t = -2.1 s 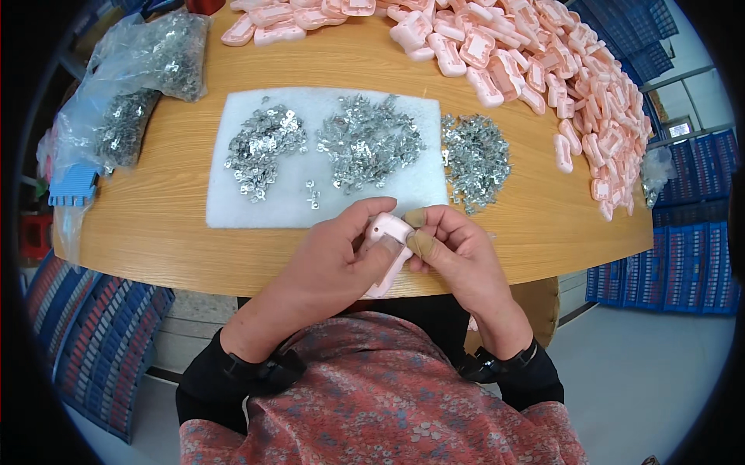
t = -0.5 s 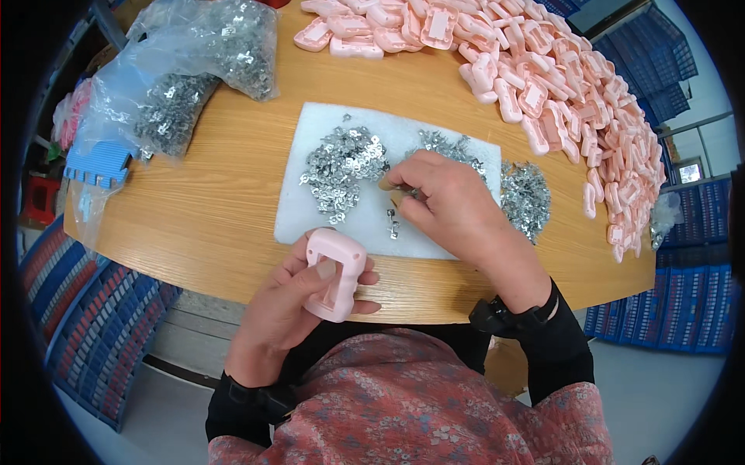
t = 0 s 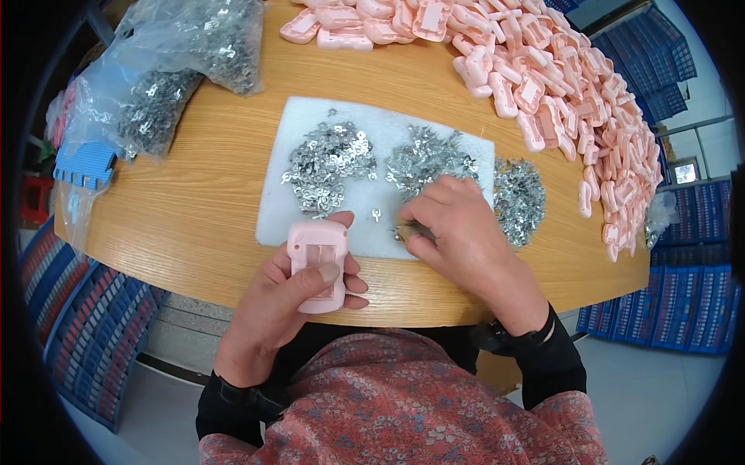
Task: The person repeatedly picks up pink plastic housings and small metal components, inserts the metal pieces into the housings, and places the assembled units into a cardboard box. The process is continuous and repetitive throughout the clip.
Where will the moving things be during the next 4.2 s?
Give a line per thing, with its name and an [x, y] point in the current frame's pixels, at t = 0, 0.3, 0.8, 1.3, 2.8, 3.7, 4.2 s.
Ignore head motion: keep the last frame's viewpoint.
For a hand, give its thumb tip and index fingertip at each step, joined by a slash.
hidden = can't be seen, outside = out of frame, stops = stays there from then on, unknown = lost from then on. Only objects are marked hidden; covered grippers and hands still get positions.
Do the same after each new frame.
pink plastic housing: [318, 266] [328, 256] [330, 260] [353, 237] [385, 267] [382, 276] [369, 287]
small metal contact: hidden hidden [400, 188] [388, 247] [417, 233] hidden hidden
left hand: [331, 263]/[343, 220] [346, 251]/[355, 214] [349, 252]/[361, 219] [383, 241]/[382, 199] [363, 216]/[410, 226] [377, 256]/[391, 229] [368, 267]/[388, 232]
right hand: [414, 234]/[412, 225] [442, 208]/[442, 200] [415, 195]/[421, 191] [412, 254]/[411, 242] [426, 237]/[428, 210] [419, 255]/[409, 236] [407, 264]/[403, 243]

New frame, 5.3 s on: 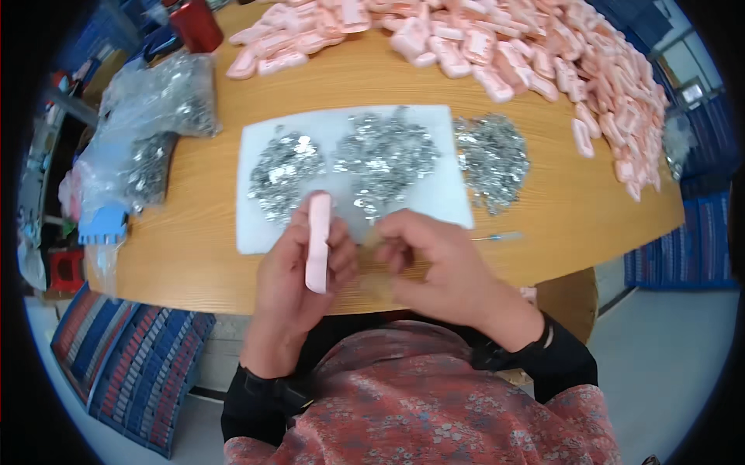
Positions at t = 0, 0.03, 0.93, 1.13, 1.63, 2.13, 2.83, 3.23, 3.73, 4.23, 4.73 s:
pink plastic housing: [318, 242] [322, 239] [450, 325] [450, 325] [420, 305] [403, 326] [372, 360] [408, 330] [378, 251] [389, 264] [397, 284]
small metal contact: hidden hidden hidden hidden hidden [505, 206] [511, 232] [431, 311] [445, 261] [437, 230] [444, 234]
left hand: [311, 223]/[328, 198] [314, 220]/[326, 194] [415, 256]/[414, 227] [399, 278]/[400, 274] [409, 313]/[407, 288] [400, 311]/[399, 292] [366, 368]/[374, 342] [401, 342]/[409, 296] [404, 281]/[385, 211] [413, 214]/[420, 225] [429, 230]/[434, 240]
right hand: [381, 269]/[385, 236] [375, 277]/[381, 235] [516, 251]/[514, 242] [518, 282]/[514, 282] [541, 254]/[540, 250] [513, 220]/[512, 211] [519, 244]/[522, 234] [447, 313]/[434, 307] [456, 257]/[440, 256] [452, 248]/[460, 227] [459, 246]/[463, 224]

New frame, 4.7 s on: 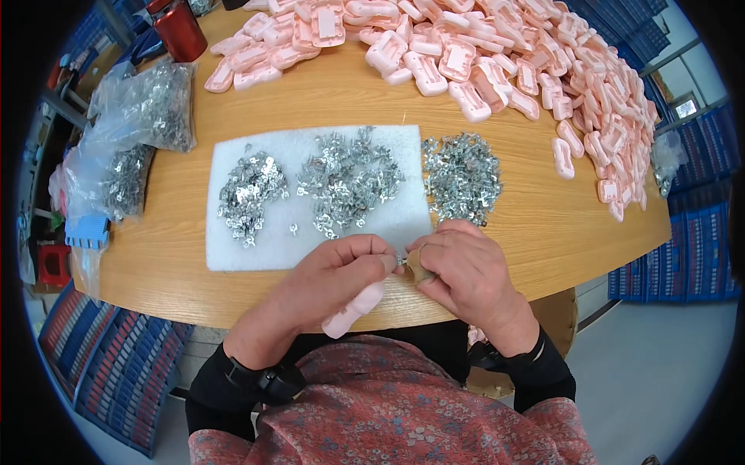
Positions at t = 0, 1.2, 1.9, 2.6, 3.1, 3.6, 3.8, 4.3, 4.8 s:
pink plastic housing: [353, 309] [379, 262] [375, 274] [383, 272] [381, 275] [381, 293] [382, 293] [348, 293] [354, 293]
small metal contact: [402, 263] [403, 272] [389, 250] [387, 250] hidden hidden hidden hidden hidden
left hand: [387, 258]/[392, 268] [374, 234]/[399, 226] [362, 231]/[394, 224] [365, 237]/[394, 228] [367, 238]/[394, 229] [372, 276]/[388, 242] [369, 270]/[386, 242] [354, 267]/[388, 264] [360, 261]/[403, 251]
right hand: [417, 275]/[419, 255] [414, 272]/[402, 265] [404, 255]/[402, 248] [406, 267]/[404, 250] [416, 268]/[416, 230] [398, 269]/[391, 255] [403, 267]/[397, 247] [389, 272]/[388, 259] [409, 285]/[405, 266]

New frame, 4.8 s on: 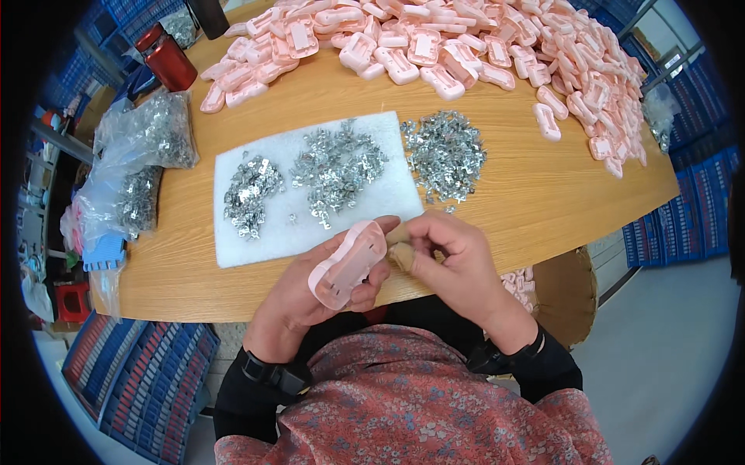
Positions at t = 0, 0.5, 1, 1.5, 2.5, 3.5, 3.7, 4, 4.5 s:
pink plastic housing: [348, 265] [356, 268] [353, 274] [509, 309] hidden hidden hidden hidden hidden
pink plastic housing: [357, 52] [357, 52] [357, 52] [357, 52] [367, 51] [303, 241] [302, 246] [326, 240] [351, 227]
small metal contact: hidden hidden hidden hidden hidden hidden [392, 161] [393, 187] [386, 224]
left hand: [350, 234]/[393, 224] [363, 245]/[395, 232] [357, 250]/[403, 219] [491, 304]/[499, 263] [357, 55]/[350, 53] [299, 236]/[327, 186] [305, 237]/[338, 197] [342, 213]/[357, 195] [376, 215]/[379, 194]
right hand: [400, 253]/[393, 234] [391, 285]/[383, 264] [415, 260]/[422, 237] [530, 297]/[522, 278] [600, 255]/[604, 241] [408, 190]/[409, 180] [403, 164]/[402, 155] [404, 187]/[405, 177] [406, 233]/[406, 225]

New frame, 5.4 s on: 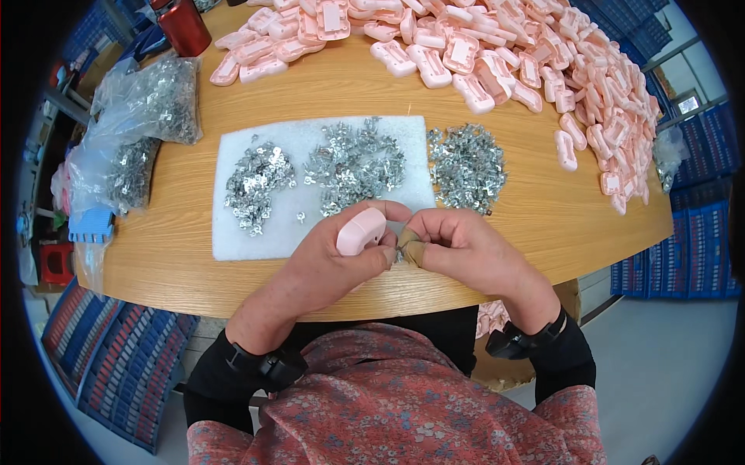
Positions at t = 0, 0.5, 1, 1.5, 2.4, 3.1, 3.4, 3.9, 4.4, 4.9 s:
pink plastic housing: [361, 235] [350, 257] [347, 262] [347, 261] [350, 280] [359, 277] [363, 280] [337, 293] [286, 320] [238, 285]
small metal contact: [397, 252] [406, 229] [376, 234] [378, 235] [383, 250] hidden hidden hidden hidden hidden
left hand: [394, 248]/[404, 217] [331, 184]/[402, 213] [343, 189]/[398, 228] [352, 188]/[390, 236] [362, 200]/[408, 237] [371, 239]/[384, 215] [373, 249]/[385, 211] [347, 256]/[382, 250] [313, 280]/[342, 255] [284, 256]/[295, 225]
right hand: [411, 252]/[406, 251] [419, 240]/[418, 225] [398, 249]/[392, 227] [398, 249]/[394, 230] [395, 251]/[395, 228] [395, 241]/[393, 236] [398, 240]/[388, 235] [386, 261]/[379, 242] [333, 217]/[323, 204] [334, 216]/[336, 206]

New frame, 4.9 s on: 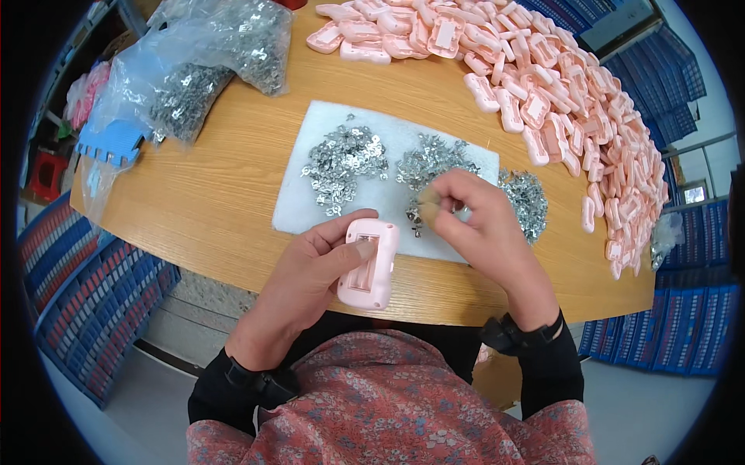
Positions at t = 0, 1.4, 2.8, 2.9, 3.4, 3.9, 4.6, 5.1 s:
pink plastic housing: [368, 264] [400, 258] [417, 281] [420, 284] [380, 276] [381, 288] [446, 282] [409, 280]
small metal contact: [418, 203] [421, 239] hidden hidden hidden hidden hidden hidden
left hand: [367, 244]/[376, 216] [399, 229]/[409, 209] [411, 263]/[426, 217] [415, 271]/[435, 225] [398, 248]/[421, 241] [391, 257]/[419, 261] [434, 284]/[442, 214] [430, 276]/[437, 262]
right hand: [427, 219]/[430, 210] [438, 257]/[436, 241] [439, 253]/[430, 245] [439, 255]/[430, 248] [440, 258]/[438, 233] [423, 265]/[423, 248] [454, 308]/[455, 281] [525, 269]/[526, 258]

